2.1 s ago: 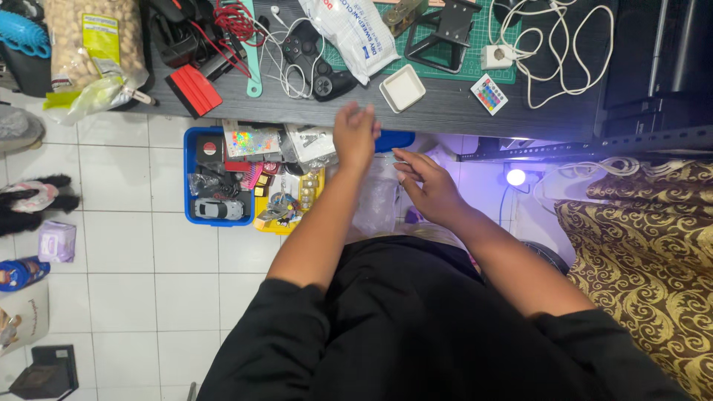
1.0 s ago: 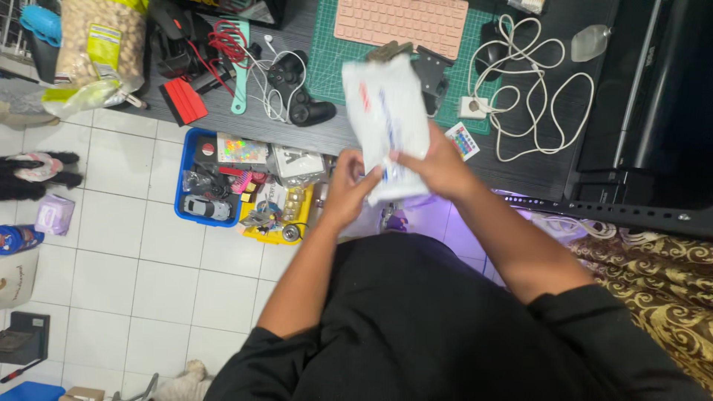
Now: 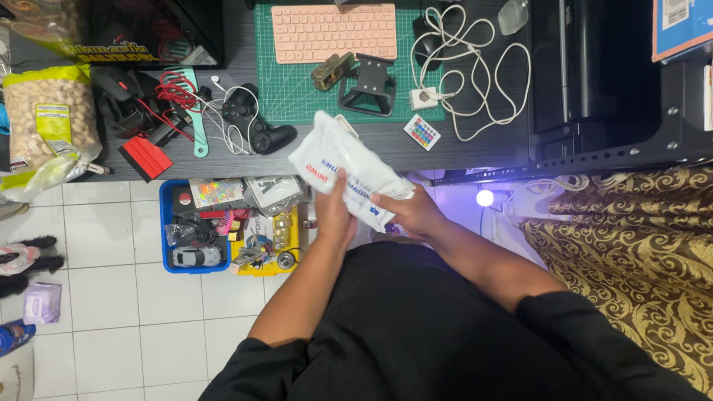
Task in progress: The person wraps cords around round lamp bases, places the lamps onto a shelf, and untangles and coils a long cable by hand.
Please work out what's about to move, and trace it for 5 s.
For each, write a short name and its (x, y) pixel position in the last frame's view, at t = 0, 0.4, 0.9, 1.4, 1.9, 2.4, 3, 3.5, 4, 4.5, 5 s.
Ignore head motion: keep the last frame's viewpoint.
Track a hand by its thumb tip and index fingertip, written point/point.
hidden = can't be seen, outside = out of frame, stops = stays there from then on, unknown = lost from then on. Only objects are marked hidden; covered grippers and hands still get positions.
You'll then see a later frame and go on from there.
white pack of dry sweeping cloths: (350, 173) (305, 107) outside (255, 14) stops
long white USB cable: (471, 72) (471, 72) (471, 72) (471, 72) (471, 72) (471, 72) (485, 79) (486, 71) (506, 75) (516, 67) (540, 39)
white charger block: (423, 98) (423, 98) (423, 98) (423, 98) (423, 98) (423, 98) (423, 98) (442, 96) (465, 94) (512, 48) (503, 90)
small clear plastic piece: outside outside outside outside (398, 62) (389, 146) (395, 144) stops
left hand: (340, 172)/(338, 160) (317, 125)/(288, 109) (251, 21)/outside (374, 124)/(368, 117) (367, 153)/(361, 150) (396, 174)/(382, 165) (411, 175)/(407, 167) (443, 112)/(447, 92) (466, 108)/(461, 78) (522, 54)/(525, 15) (527, 99)/(520, 77)
right hand: (375, 199)/(369, 185) (391, 195)/(382, 177) (429, 111)/(423, 105) outside (414, 62)/(417, 61) (401, 159)/(400, 147) (447, 102)/(447, 95) (482, 93)/(480, 90) (533, 96)/(533, 87) (468, 129)/(476, 112) (525, 89)/(532, 54)

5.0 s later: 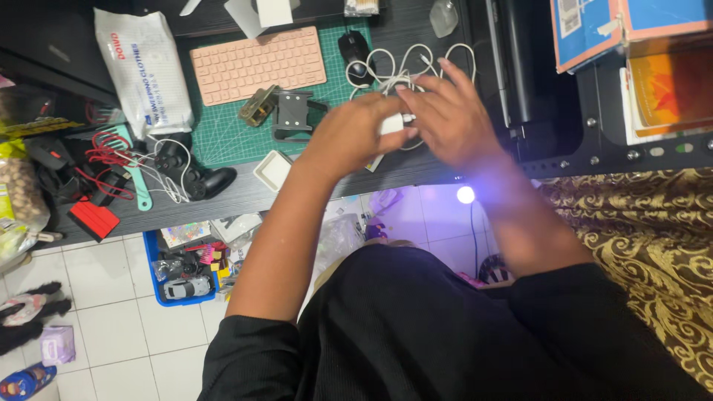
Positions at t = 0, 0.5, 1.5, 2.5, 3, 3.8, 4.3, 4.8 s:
long white USB cable: (410, 71) (427, 84) (556, 106) outside outside outside outside outside
white charger block: (391, 125) (358, 113) (372, 107) stops
left hand: (413, 134)/(408, 108) (372, 112)/(359, 99) (445, 175)/(456, 129) (419, 320)/(437, 322) (443, 371)/(455, 357) outside (397, 327)/(375, 320) (323, 242)/(314, 261)
right hand: (418, 117)/(410, 85) (474, 114)/(476, 96) (606, 244)/(658, 216) (507, 345)/(515, 349) (482, 399)/(492, 373) (452, 309)/(448, 296) (492, 341)/(482, 331) outside

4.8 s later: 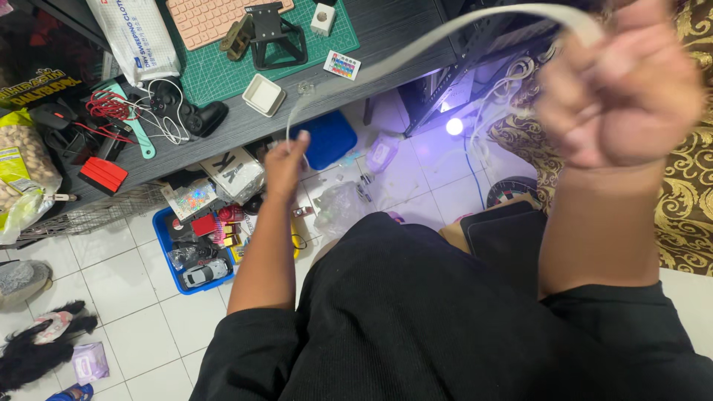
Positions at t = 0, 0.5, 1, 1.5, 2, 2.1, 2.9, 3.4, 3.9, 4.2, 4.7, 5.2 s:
long white USB cable: (390, 65) (331, 128) (396, 154) (420, 134) (413, 177) (430, 150) (445, 162) (454, 166) (470, 155) (494, 97) (444, 131) (449, 137)
left hand: (305, 135)/(301, 159) (327, 144)/(335, 183) (344, 142)/(355, 159) (399, 165)/(398, 166) (398, 161)/(396, 157) (406, 165)/(408, 159) (419, 148)/(420, 151) (427, 145)/(428, 146) (430, 156)/(425, 159) (437, 181)/(431, 182) (426, 160)/(419, 163) (426, 158)/(424, 159)
right hand: (608, 48)/outside (408, 149)/(402, 145) (440, 171)/(425, 186) (493, 90)/(462, 69) (422, 169)/(419, 192) (453, 152)/(444, 163) (447, 155)/(440, 170) (469, 155)/(454, 183) (523, 136)/(498, 147) (491, 126)/(480, 115) (445, 135)/(436, 135) (457, 146)/(443, 146)

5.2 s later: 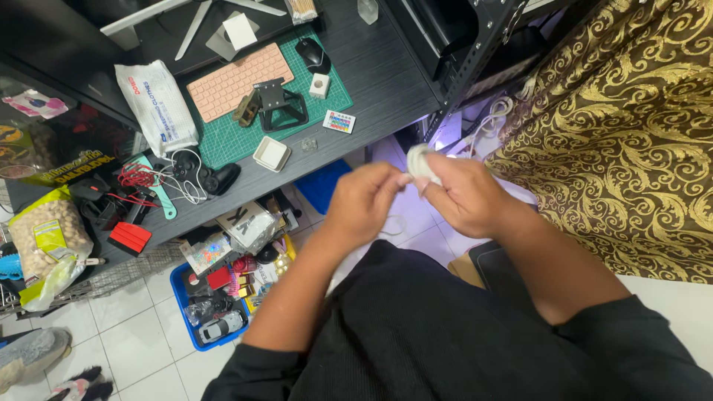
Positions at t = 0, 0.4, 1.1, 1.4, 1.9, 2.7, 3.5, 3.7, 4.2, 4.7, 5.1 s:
long white USB cable: (421, 164) (456, 115) (390, 191) (396, 142) (391, 172) (383, 178) (441, 113) (441, 90) (394, 174) (357, 199) (381, 136)
left hand: (405, 184)/(404, 185) (411, 195)/(405, 201) (371, 162)/(373, 174) (392, 188)/(389, 191) (379, 186)/(380, 193) (367, 194)/(366, 181) (235, 196)/(246, 195) (273, 200)/(286, 205) (286, 187)/(292, 185) (307, 159)/(317, 158) (339, 179)/(342, 172)
right hand: (428, 171)/(417, 172) (454, 138)/(439, 130) (399, 178)/(382, 191) (394, 162)/(386, 142) (417, 165)/(386, 168) (385, 186)/(377, 195) (481, 105)/(441, 120) (448, 90)/(426, 80) (416, 157)/(392, 164) (362, 186)/(358, 197) (407, 122)/(381, 120)

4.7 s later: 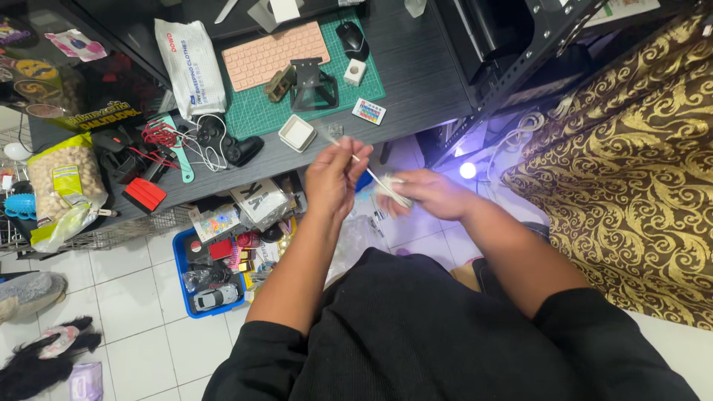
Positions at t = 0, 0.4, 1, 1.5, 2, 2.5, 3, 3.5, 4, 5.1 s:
long white USB cable: (391, 193) (430, 132) (390, 185) (405, 184) (378, 169) (386, 159) (384, 164) (392, 160) (409, 165) (361, 147)
left hand: (347, 144)/(356, 144) (378, 169)/(382, 163) (392, 175)/(389, 171) (408, 198)/(400, 171) (373, 172)/(375, 160) (372, 163)/(380, 151) (383, 165)/(381, 153) (381, 165)/(391, 151) (356, 156)/(384, 160) (334, 131)/(358, 138)
right hand: (400, 180)/(393, 191) (459, 123)/(432, 116) (399, 184)/(374, 179) (409, 183)/(401, 194) (439, 153)/(415, 147) (396, 173)/(394, 155) (402, 178)/(404, 143) (406, 161)/(403, 149) (422, 164)/(412, 155) (478, 99)/(459, 107)

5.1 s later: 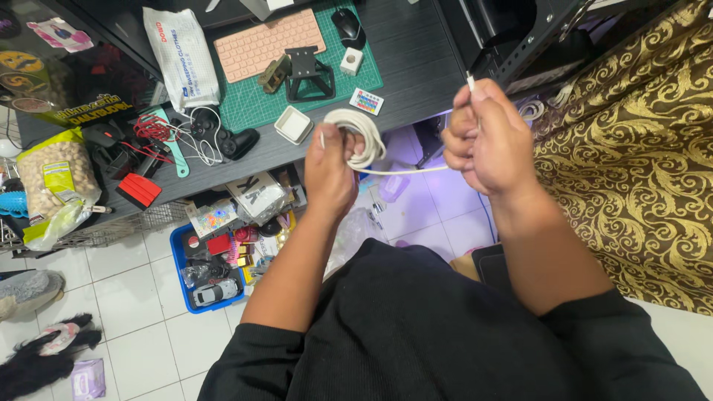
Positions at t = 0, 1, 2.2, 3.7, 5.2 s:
long white USB cable: (354, 139) (383, 152) (400, 170) (384, 177) (391, 192)
left hand: (327, 124)/(351, 130) (359, 120)/(384, 139) (394, 153)/(394, 156) (377, 121)/(381, 146) (398, 169)/(398, 160)
right hand: (473, 88)/(454, 97) (397, 150)/(385, 122) (437, 103)/(437, 100) (387, 162)/(384, 149) (376, 170)/(380, 161)

